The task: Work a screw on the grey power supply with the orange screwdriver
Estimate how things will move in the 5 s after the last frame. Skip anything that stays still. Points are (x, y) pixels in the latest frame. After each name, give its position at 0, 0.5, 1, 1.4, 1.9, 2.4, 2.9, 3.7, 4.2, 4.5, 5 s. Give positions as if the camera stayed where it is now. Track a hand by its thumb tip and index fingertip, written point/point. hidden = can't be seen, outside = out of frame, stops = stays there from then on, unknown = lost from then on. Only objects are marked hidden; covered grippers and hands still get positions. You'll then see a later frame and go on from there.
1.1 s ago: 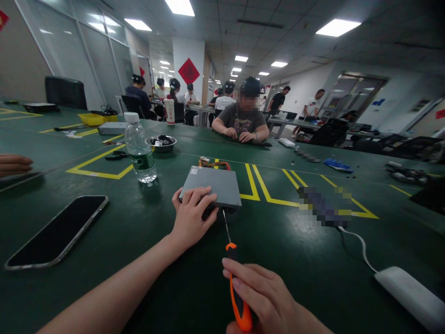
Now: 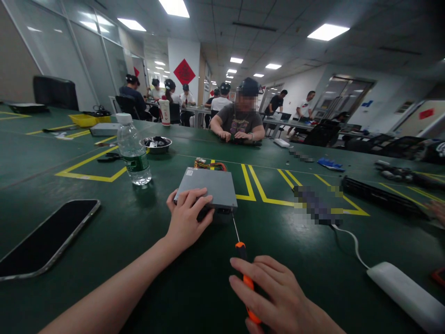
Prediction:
orange and black screwdriver: (244, 265) (238, 267) (233, 267) (234, 267) (239, 267) stops
right hand: (250, 317)/(233, 287) (244, 329)/(233, 285) (235, 329)/(227, 290) (240, 326)/(228, 292) (239, 319)/(237, 292) (242, 322)/(238, 289) (238, 326)/(231, 287) (245, 327)/(239, 285) (240, 325)/(232, 285) stops

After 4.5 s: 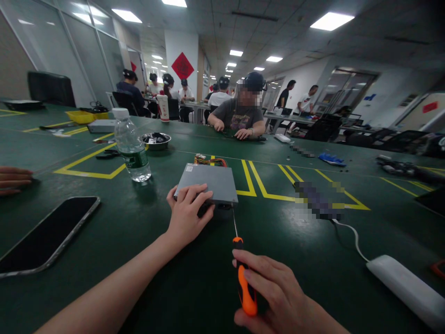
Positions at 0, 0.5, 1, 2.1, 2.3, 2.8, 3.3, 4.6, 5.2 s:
orange and black screwdriver: (241, 260) (239, 261) (239, 261) (226, 260) (219, 262) (216, 260) (220, 260) (217, 261) (220, 259)
right hand: (244, 317)/(240, 276) (243, 317)/(237, 278) (242, 321)/(234, 277) (226, 316)/(222, 279) (216, 317)/(211, 282) (218, 317)/(211, 284) (217, 316)/(217, 283) (214, 317)/(208, 283) (219, 317)/(219, 283)

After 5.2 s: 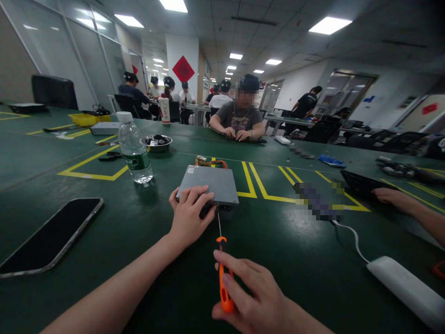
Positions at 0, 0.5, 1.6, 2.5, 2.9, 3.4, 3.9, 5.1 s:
orange and black screwdriver: (222, 259) (226, 256) (221, 259) (255, 258) (255, 258) (245, 259) (244, 260) (241, 261)
right hand: (222, 315)/(221, 282) (221, 315)/(223, 278) (223, 311)/(218, 281) (265, 295)/(261, 274) (263, 296)/(259, 275) (253, 306)/(242, 282) (251, 311)/(241, 285) (244, 314)/(242, 284)

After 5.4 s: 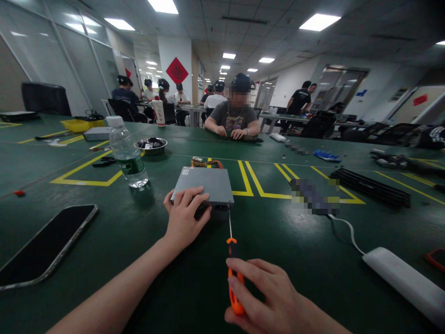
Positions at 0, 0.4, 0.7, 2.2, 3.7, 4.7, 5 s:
orange and black screwdriver: (233, 261) (234, 261) (241, 257) (240, 259) (229, 252) (211, 252) (211, 258)
right hand: (234, 312)/(230, 288) (235, 297)/(232, 283) (245, 291)/(235, 267) (245, 275)/(238, 261) (234, 272)/(226, 251) (191, 307)/(190, 283) (202, 315)/(203, 294)

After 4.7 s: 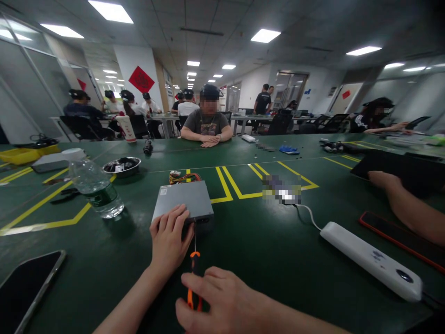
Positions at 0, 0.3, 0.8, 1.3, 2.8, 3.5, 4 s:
orange and black screwdriver: (195, 269) (197, 275) (202, 271) (202, 269) (195, 274) (199, 272) (194, 278)
right hand: (182, 329)/(179, 305) (193, 332)/(193, 311) (200, 323)/(203, 306) (200, 321)/(205, 303) (195, 325)/(192, 310) (199, 313)/(193, 314) (199, 321)/(191, 318)

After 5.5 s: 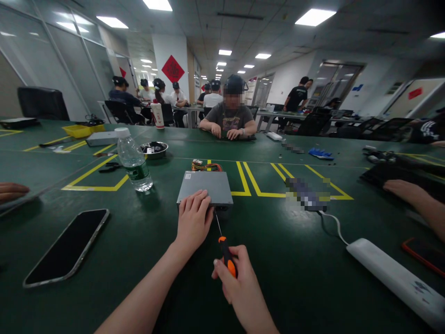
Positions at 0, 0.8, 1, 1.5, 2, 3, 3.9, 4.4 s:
orange and black screwdriver: (226, 251) (220, 256) (230, 257) (256, 239) (257, 245) (245, 249) (234, 254) (238, 254)
right hand: (221, 257)/(223, 254) (221, 249)/(216, 250) (225, 272)/(227, 246) (261, 246)/(258, 238) (260, 249)/(257, 248) (248, 264)/(242, 270) (234, 298)/(229, 269) (239, 294)/(236, 267)

